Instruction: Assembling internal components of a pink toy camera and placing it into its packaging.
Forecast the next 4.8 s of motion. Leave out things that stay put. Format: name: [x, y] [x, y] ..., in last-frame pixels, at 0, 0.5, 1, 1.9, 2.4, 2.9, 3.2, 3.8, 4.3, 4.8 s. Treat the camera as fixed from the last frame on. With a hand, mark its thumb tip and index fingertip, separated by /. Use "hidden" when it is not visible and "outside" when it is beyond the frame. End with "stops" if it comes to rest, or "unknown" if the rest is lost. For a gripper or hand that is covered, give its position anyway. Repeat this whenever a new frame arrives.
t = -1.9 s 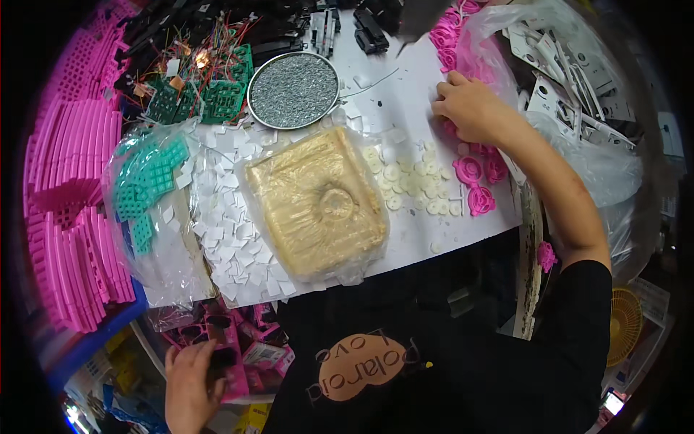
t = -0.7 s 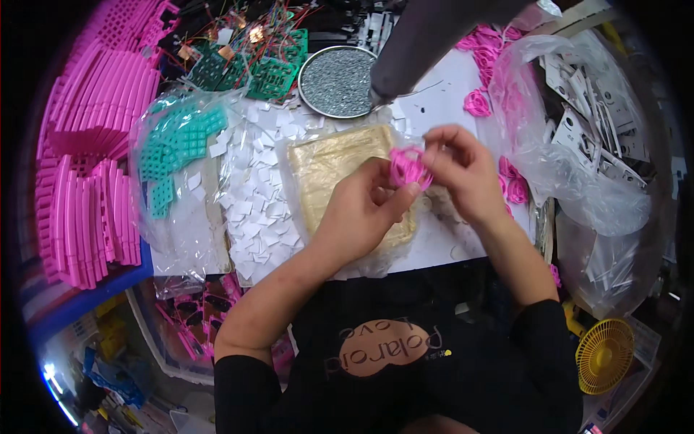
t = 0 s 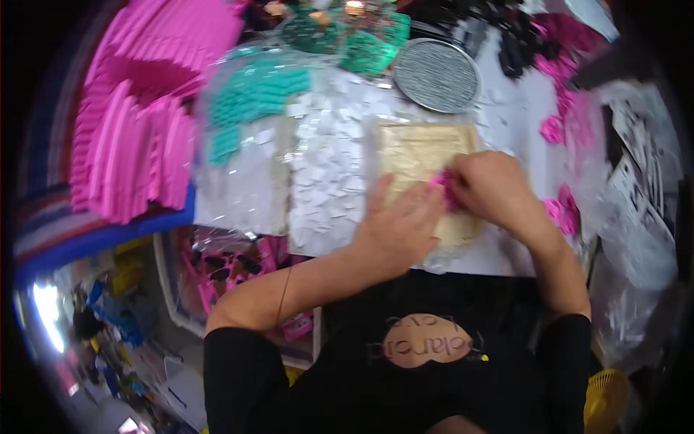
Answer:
pink plastic toy panel: hidden hidden hidden hidden hidden [460, 212] [406, 189] [480, 230] [459, 189] [449, 194]
white printed faceplate: hidden hidden hidden hidden hidden hidden [648, 166] [581, 245] [437, 195] [438, 212]
left hand: [433, 243]/[438, 208] [429, 251]/[443, 210] [263, 106]/[242, 112] [89, 59]/[85, 64] [107, 42]/[98, 35] [402, 212]/[387, 148] [376, 199]/[359, 144] [393, 173]/[446, 167] [401, 191]/[362, 135] [389, 215]/[371, 130]
right hand: [456, 181]/[464, 179] [458, 183]/[457, 176] [460, 187]/[460, 175] [483, 198]/[485, 186] [476, 212]/[478, 183] [525, 233]/[509, 207] [657, 181]/[660, 173] [597, 291]/[613, 264] [494, 193]/[479, 155] [491, 211]/[465, 168]

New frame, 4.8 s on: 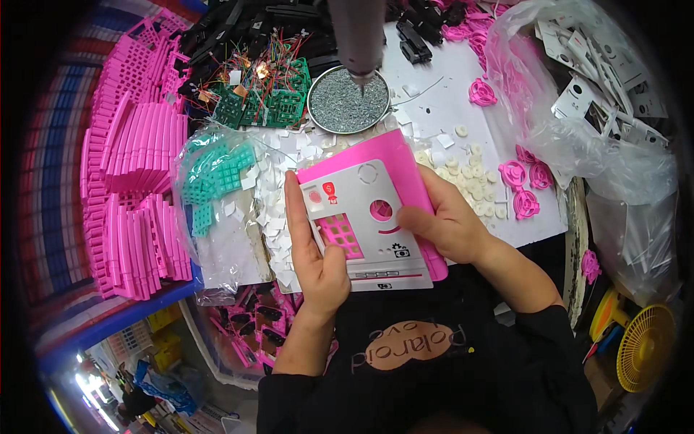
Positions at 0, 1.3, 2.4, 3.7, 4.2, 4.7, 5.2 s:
pink plastic toy panel: [371, 206] [366, 219] [338, 229] [337, 233] [338, 249] [336, 260] [340, 257]
white printed faceplate: [365, 226] [358, 245] [330, 248] [318, 250] [324, 269] [325, 282] [328, 272]
left hand: [333, 241]/[293, 178] [328, 263]/[286, 206] [305, 259]/[261, 211] [303, 269]/[271, 210] [303, 281]/[264, 227] [311, 297]/[264, 243] [359, 303]/[269, 238]
right hand: [397, 209]/[378, 177] [378, 227]/[357, 206] [359, 246]/[340, 209] [363, 254]/[332, 211] [367, 270]/[347, 251] [369, 282]/[345, 256] [371, 307]/[340, 246]

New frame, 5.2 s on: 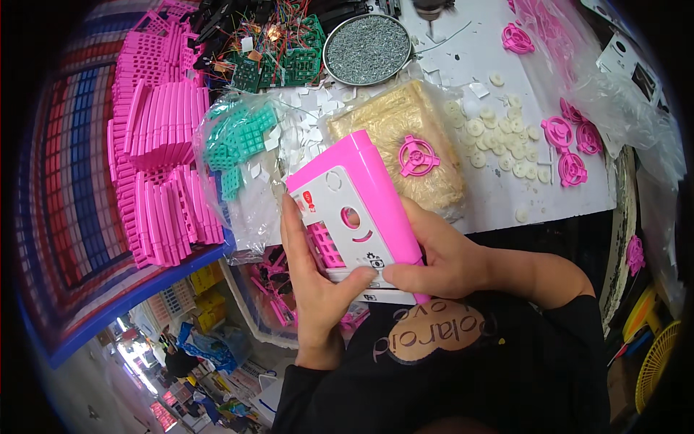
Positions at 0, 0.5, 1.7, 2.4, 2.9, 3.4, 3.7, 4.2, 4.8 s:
pink plastic toy panel: [361, 217] [341, 198] [348, 145] [389, 154] stops
white printed faceplate: [347, 233] [338, 214] [355, 177] [382, 153] [378, 139] [381, 148] stops
small white plastic gear: hidden hidden hidden hidden [489, 80] [505, 75] [426, 187] hidden hidden
left hand: [377, 269]/[286, 199] [296, 215]/[271, 177] [228, 193]/[258, 138] [361, 182]/[346, 143] [412, 198]/[411, 163] [411, 195]/[412, 164] [420, 202]/[421, 201] [389, 200]/[381, 187] [354, 101]/[348, 102]
right hand: [383, 275]/[354, 206] [401, 267]/[382, 214] [441, 199]/[416, 160] [429, 167]/[412, 111] [432, 167]/[411, 114] [501, 76]/[507, 74] [447, 172]/[440, 161] [423, 151]/[426, 146] [425, 144]/[432, 140]

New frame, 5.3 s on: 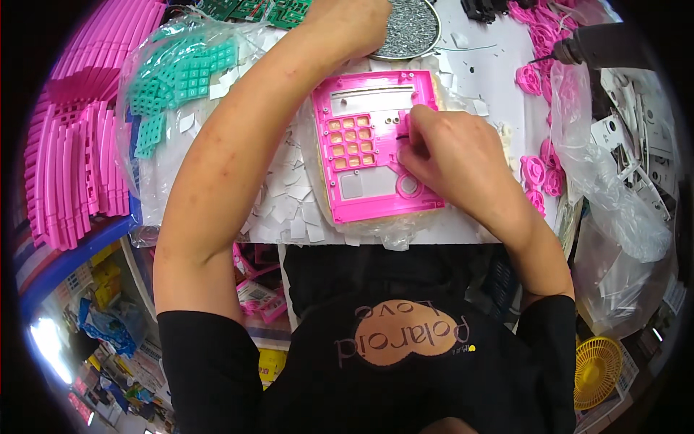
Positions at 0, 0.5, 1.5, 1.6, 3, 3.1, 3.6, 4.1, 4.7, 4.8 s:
dark electric screwdriver: [607, 47] [603, 74] [576, 153] [576, 152] hidden hidden hidden hidden hidden hidden
teal rubber keypad: hidden hidden hidden hidden [360, 155] [367, 186] [350, 143] [345, 142] [351, 139] [351, 139]
left hand: [372, 22]/[361, 24] [421, 92]/[420, 85] [401, 183]/[400, 151] [403, 184]/[401, 152] [323, 193]/[310, 164] [285, 179]/[264, 151] [272, 150]/[264, 139] outside [272, 7]/[243, 0] [264, 7]/[239, 0]

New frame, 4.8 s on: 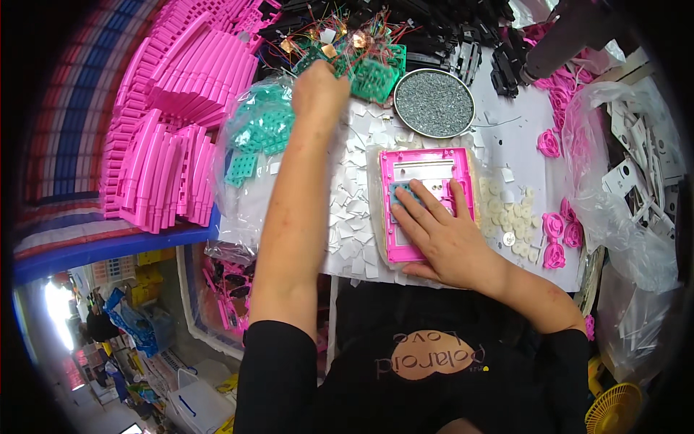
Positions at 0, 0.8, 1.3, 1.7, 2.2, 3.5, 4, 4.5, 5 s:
brown and green circuit board with wires: [329, 65] [294, 53] [290, 77] [390, 198] [352, 197] [349, 267] [384, 253] [428, 288] [402, 200]
left hand: [341, 81]/[320, 70] [285, 39]/[293, 28] [278, 107]/[286, 99] [352, 262]/[348, 239] [333, 206]/[338, 184] [322, 253]/[325, 212] [357, 246]/[366, 217] [411, 311]/[418, 287] [407, 301]/[394, 230]
right hand: [406, 268]/[398, 207] [411, 259]/[398, 214] [389, 214]/[387, 170] [404, 182]/[402, 177] [424, 199]/[416, 205] [367, 302]/[359, 254] [421, 229]/[410, 250] [443, 298]/[431, 254] [417, 191]/[410, 166]

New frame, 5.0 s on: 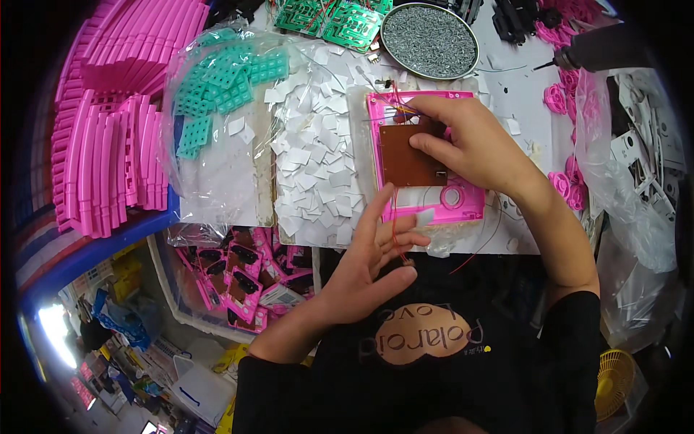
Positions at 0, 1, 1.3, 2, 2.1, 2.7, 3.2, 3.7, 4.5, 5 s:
dark electric screwdriver: [613, 49] [613, 49] [613, 49] [613, 49] [613, 49] [613, 49] [661, 186] [656, 181] [624, 132] [584, 94]
brown and green circuit board with wires: [413, 155] [415, 148] [414, 148] [436, 149] stops
left hand: [410, 275]/[388, 189] [398, 224]/[402, 181] [399, 224]/[406, 177] [414, 52]/[408, 44] [417, 55]/[410, 50] [470, 92]/[454, 85] [450, 179]/[453, 172] [457, 171]/[454, 166] [429, 40]/[418, 42] [406, 189]/[408, 184]
right hand: [416, 141]/[406, 111] [426, 129]/[423, 99] [420, 211]/[414, 156] [411, 201]/[409, 161] [413, 201]/[408, 161] unknown

